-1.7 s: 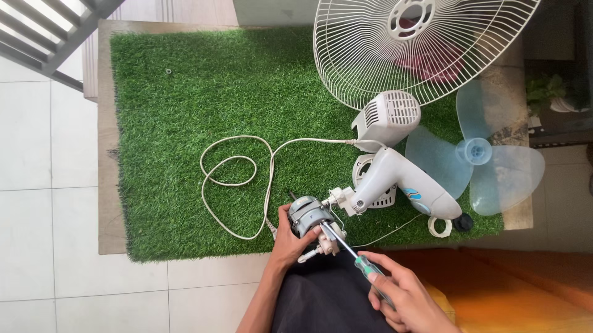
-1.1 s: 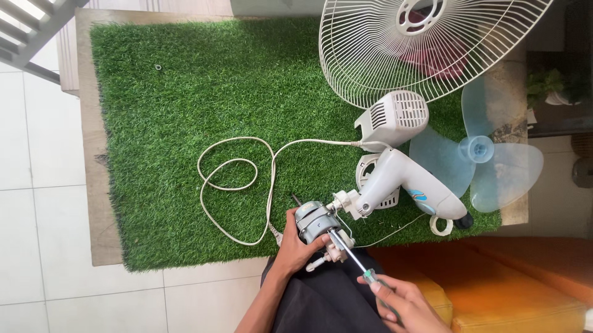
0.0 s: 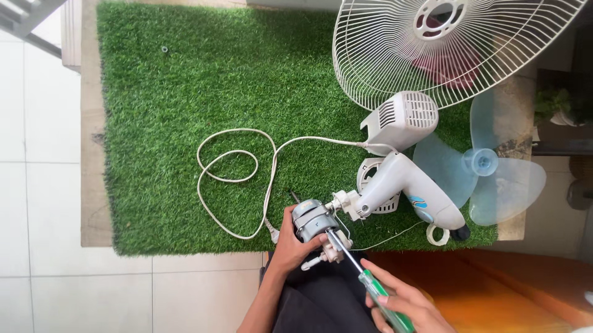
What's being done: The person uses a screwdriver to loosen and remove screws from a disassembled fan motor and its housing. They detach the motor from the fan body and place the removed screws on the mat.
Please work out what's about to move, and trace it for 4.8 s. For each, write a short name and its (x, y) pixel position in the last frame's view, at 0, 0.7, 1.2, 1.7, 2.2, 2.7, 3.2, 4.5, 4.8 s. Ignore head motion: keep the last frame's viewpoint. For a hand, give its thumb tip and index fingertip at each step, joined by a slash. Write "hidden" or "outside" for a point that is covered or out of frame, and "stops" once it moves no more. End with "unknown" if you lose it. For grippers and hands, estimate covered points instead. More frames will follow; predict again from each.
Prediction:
green-handled screwdriver: (365, 277) (365, 298) (374, 296) (375, 288) (374, 278) (371, 272) (364, 266) (367, 269) (364, 262)
metal fan motor with white fan body: (313, 220) (324, 227) (327, 230) (317, 231) (317, 226) (315, 218) stops
left hand: (327, 238)/(305, 207) (333, 247)/(311, 210) (336, 250)/(313, 214) (330, 248)/(301, 215) (331, 242)/(301, 209) stops
right hand: (385, 304)/(367, 268) (385, 313)/(349, 313) (395, 311)/(364, 304) (380, 306)/(378, 277) (383, 301)/(379, 275) (386, 288)/(383, 276) (376, 286)/(377, 267) (374, 286)/(372, 267) (384, 274)/(372, 261)

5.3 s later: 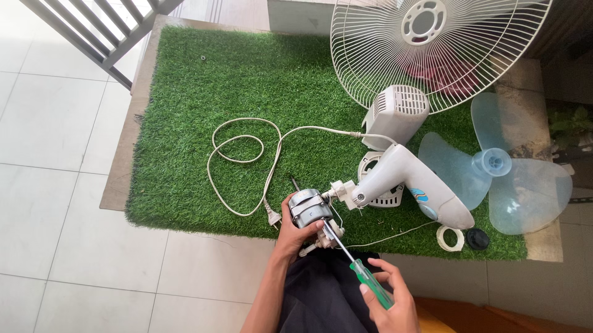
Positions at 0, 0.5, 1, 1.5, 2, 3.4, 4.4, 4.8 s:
left hand: (322, 225)/(297, 193) (320, 222)/(295, 196) (331, 252)/(290, 195) stops
right hand: (365, 288)/(373, 261) (364, 289)/(371, 260) (365, 291)/(365, 269) (378, 291)/(364, 269) (360, 301)/(361, 274) (374, 283)/(355, 295) (374, 285)/(356, 300) (368, 286)/(357, 296)

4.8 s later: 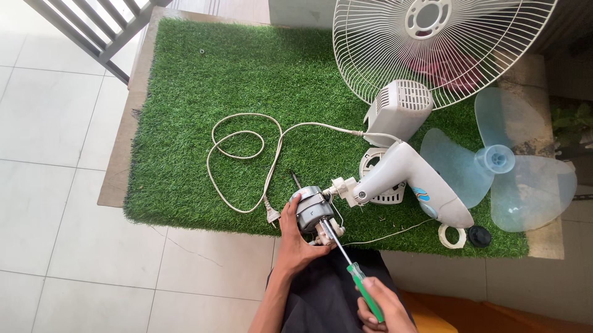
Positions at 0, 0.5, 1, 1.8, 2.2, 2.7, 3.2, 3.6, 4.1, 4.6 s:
left hand: (333, 246)/(297, 195) (333, 246)/(299, 195) (334, 246)/(298, 194) (334, 245)/(298, 195) (335, 246)/(298, 195) (334, 246)/(298, 197) (334, 244)/(326, 216) stops
right hand: (369, 283)/(357, 294) (360, 285)/(350, 289) (359, 285)/(354, 283) (357, 290)/(356, 281) (367, 289)/(359, 277) (368, 279)/(349, 274) (371, 281)/(357, 271) (364, 286)/(356, 271) (357, 290)/(360, 262) (359, 288)/(356, 267)

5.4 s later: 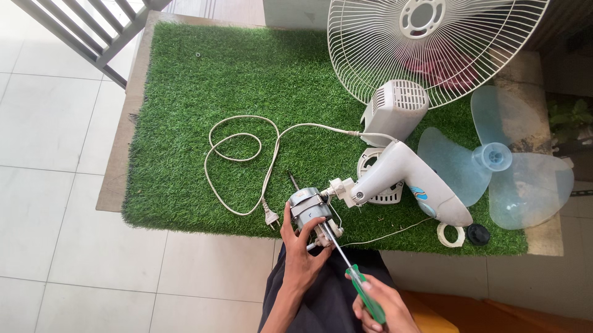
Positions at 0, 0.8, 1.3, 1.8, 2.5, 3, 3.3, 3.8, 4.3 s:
right hand: (367, 286)/(351, 279) (353, 298)/(349, 282) (360, 293)/(356, 279) (369, 287)/(348, 278) (357, 292)/(352, 275) (364, 292)/(353, 279) (356, 296)/(349, 281) (357, 288)/(356, 281) (356, 293)/(360, 279)

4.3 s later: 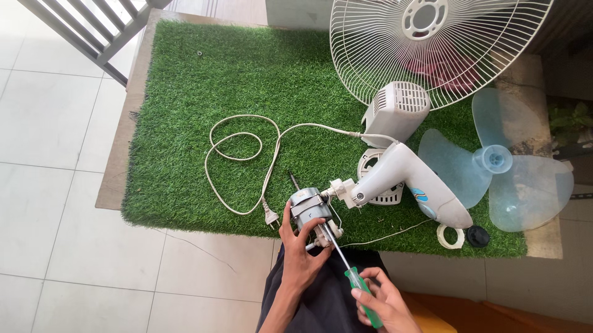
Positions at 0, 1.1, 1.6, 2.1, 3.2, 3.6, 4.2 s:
green-handled screwdriver: (352, 273) (346, 268) (343, 262) (340, 266) (349, 268) (369, 273) (395, 270)
metal fan motor with white fan body: (309, 208) (310, 200) (310, 194) (309, 196) stops
left hand: (332, 248)/(323, 222) (328, 240)/(310, 209) (327, 233)/(316, 202) (326, 236)/(322, 211) (320, 236)/(322, 218) (344, 241)/(345, 221) (385, 250)/(385, 216)
right hand: (355, 293)/(360, 279) (353, 273)/(345, 275) (354, 269)/(331, 268) (352, 274)/(341, 266) (346, 291)/(348, 273) (369, 298)/(370, 278) (394, 286)/(391, 276)

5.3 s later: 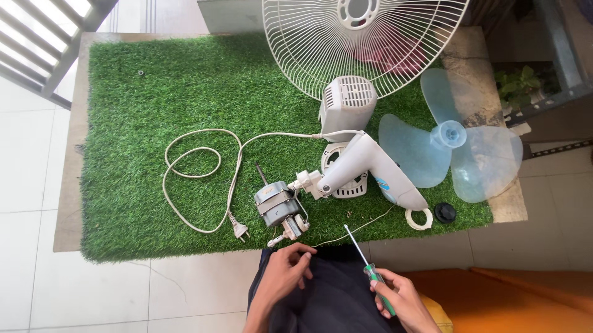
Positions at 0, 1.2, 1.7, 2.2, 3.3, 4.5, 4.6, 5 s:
green-handled screwdriver: (369, 269) (338, 264) (331, 259) (334, 248) (329, 236) (319, 236) stops
metal fan motor with white fan body: (276, 203) (273, 205) (268, 195) (264, 190) (260, 191) stops
left hand: (309, 255)/(314, 253) (298, 245)/(273, 231) (292, 225)/(267, 215) (281, 227)/(260, 210) (276, 226)/(256, 211) (255, 214)/(249, 216) stops
right hand: (372, 283)/(368, 276) (339, 277)/(333, 268) (334, 273)/(328, 260) (339, 264)/(336, 243) (337, 250)/(328, 226) (325, 246)/(319, 236) (322, 248)/(318, 232) (324, 249)/(320, 227)

